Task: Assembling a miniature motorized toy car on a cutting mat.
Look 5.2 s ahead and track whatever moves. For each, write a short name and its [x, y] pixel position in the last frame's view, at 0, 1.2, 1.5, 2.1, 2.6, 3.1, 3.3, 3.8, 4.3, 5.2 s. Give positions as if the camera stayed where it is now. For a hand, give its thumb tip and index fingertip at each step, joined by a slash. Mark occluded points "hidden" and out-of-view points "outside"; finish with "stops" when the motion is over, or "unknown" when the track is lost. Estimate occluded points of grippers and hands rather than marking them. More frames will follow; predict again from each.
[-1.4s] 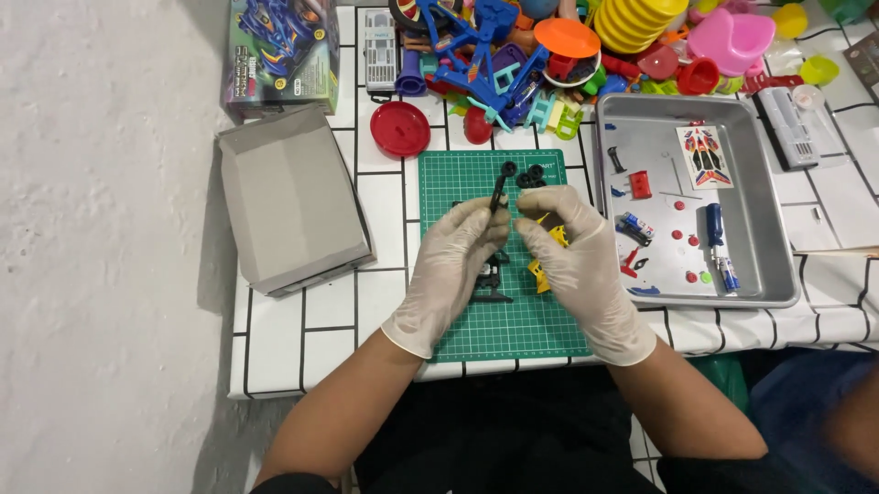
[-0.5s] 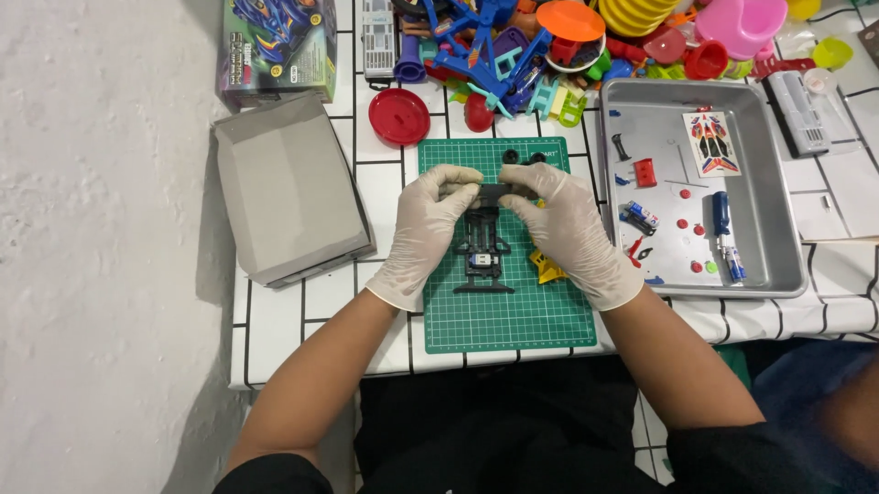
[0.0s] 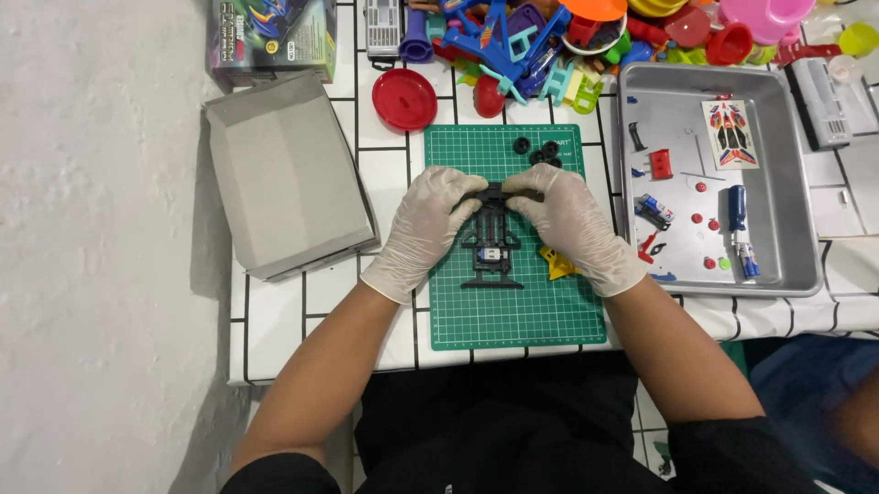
black plastic bumper piece: [493, 191] [489, 189] [490, 190] [491, 189] [492, 188] [491, 188] [495, 189] [524, 183] [540, 207] [568, 240]
black toy car chassis with motor: [492, 243] [492, 243] [492, 243] [494, 237] [495, 237] [489, 237] [492, 238] [512, 230] [522, 256] [542, 273]
left hand: [482, 200]/[485, 186] [477, 204]/[482, 189] [478, 203]/[480, 191] [482, 202]/[480, 195] [485, 199]/[481, 194] [480, 195]/[473, 193] [481, 197]/[476, 196] [507, 197]/[495, 186] [520, 220]/[515, 208] [545, 256]/[543, 233]
right hand: [511, 201]/[503, 184] [506, 202]/[495, 188] [506, 201]/[497, 188] [507, 199]/[499, 188] [505, 200]/[500, 192] [502, 201]/[503, 188] [507, 205]/[513, 196] [527, 199]/[540, 177] [544, 229]/[553, 212] [559, 269]/[572, 230]

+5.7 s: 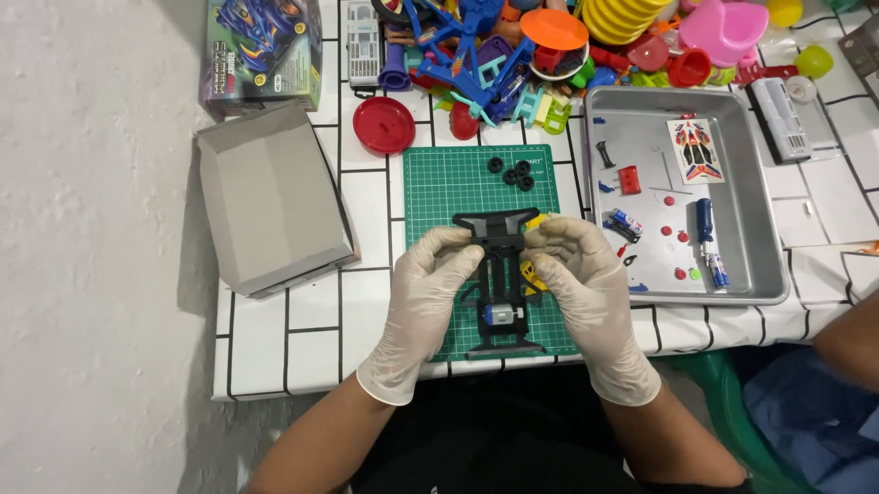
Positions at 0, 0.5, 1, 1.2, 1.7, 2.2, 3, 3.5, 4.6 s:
black plastic bumper piece: [497, 224] [496, 238] [481, 246] [476, 246] [489, 246] [494, 247] [485, 240] [481, 245] [456, 212]
black toy car chassis with motor: [501, 290] [506, 300] [491, 304] [485, 303] [476, 302] [485, 307] [475, 300] [479, 306] [462, 261]
yellow toy car body shell: [534, 258] [534, 258] [534, 258] [534, 258] [534, 258] [534, 258] [534, 258] [534, 258] [556, 211]
left hand: [479, 251]/[475, 238] [492, 263]/[482, 251] [484, 264]/[474, 259] [478, 261]/[470, 258] [476, 257]/[470, 253] [490, 263]/[481, 255] [478, 253]/[467, 247] [487, 267]/[475, 259] [450, 228]/[443, 222]
right hand: [531, 254]/[542, 223] [496, 272]/[494, 251] [499, 267]/[494, 255] [497, 274]/[489, 250] [515, 267]/[516, 256] [501, 257]/[487, 255] [523, 259]/[506, 244] [493, 275]/[487, 254] [543, 271]/[545, 226]

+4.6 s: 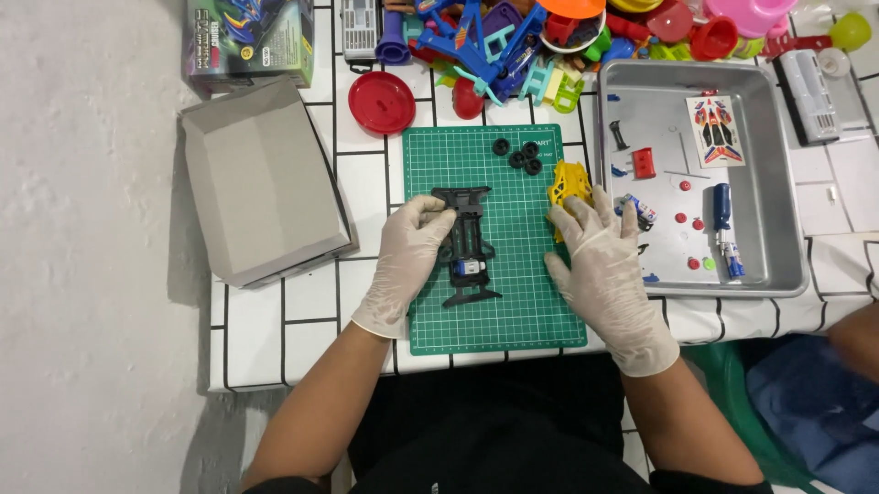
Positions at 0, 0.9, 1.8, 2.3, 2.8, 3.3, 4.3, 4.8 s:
black plastic bumper piece: [461, 196] [473, 195] [473, 187] [474, 187] [473, 179] [473, 178] [500, 166] [496, 171]
black toy car chassis with motor: [467, 248] [477, 246] [466, 246] [465, 247] [476, 244] [474, 237] [484, 222] [483, 226]
yellow toy car body shell: [570, 198] [556, 188] [492, 242] [491, 239] [503, 225] [506, 230] [536, 215] [536, 215]
blue and white AA battery: [641, 209] [641, 209] [641, 209] [641, 209] [641, 209] [641, 209] [644, 204] [502, 226]
left hand: [455, 213]/[448, 206] [458, 212]/[458, 210] [459, 206]/[461, 205] [462, 203]/[470, 202] [464, 207]/[470, 194] [460, 204]/[465, 189] [483, 182]/[499, 174] [474, 190]/[488, 177]
right hand: [551, 258]/[555, 211] [561, 225]/[558, 198] [505, 287]/[494, 264] [502, 281]/[491, 259] [511, 267]/[505, 229] [524, 272]/[513, 240] [647, 216]/[653, 203] [501, 238]/[507, 219]

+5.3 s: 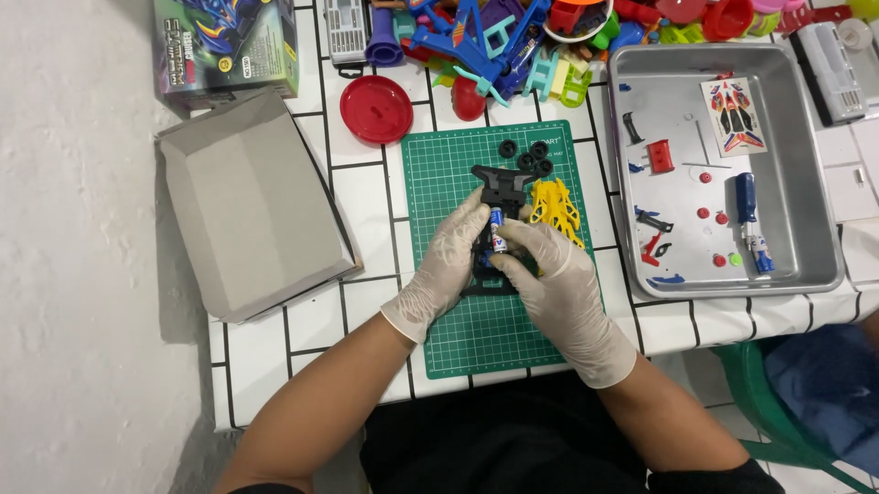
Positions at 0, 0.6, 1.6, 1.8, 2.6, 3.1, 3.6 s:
left hand: [483, 209]/[493, 185] [492, 210]/[504, 181] [504, 208]/[508, 173] [509, 210]/[515, 172] [506, 206]/[510, 170] [508, 211]/[512, 176] [498, 218]/[503, 181]
right hand: [490, 257]/[500, 230] [493, 245]/[533, 201] [487, 250]/[521, 182] [483, 244]/[499, 195] [479, 238]/[497, 201] [477, 237]/[501, 194] [566, 246]/[578, 197]

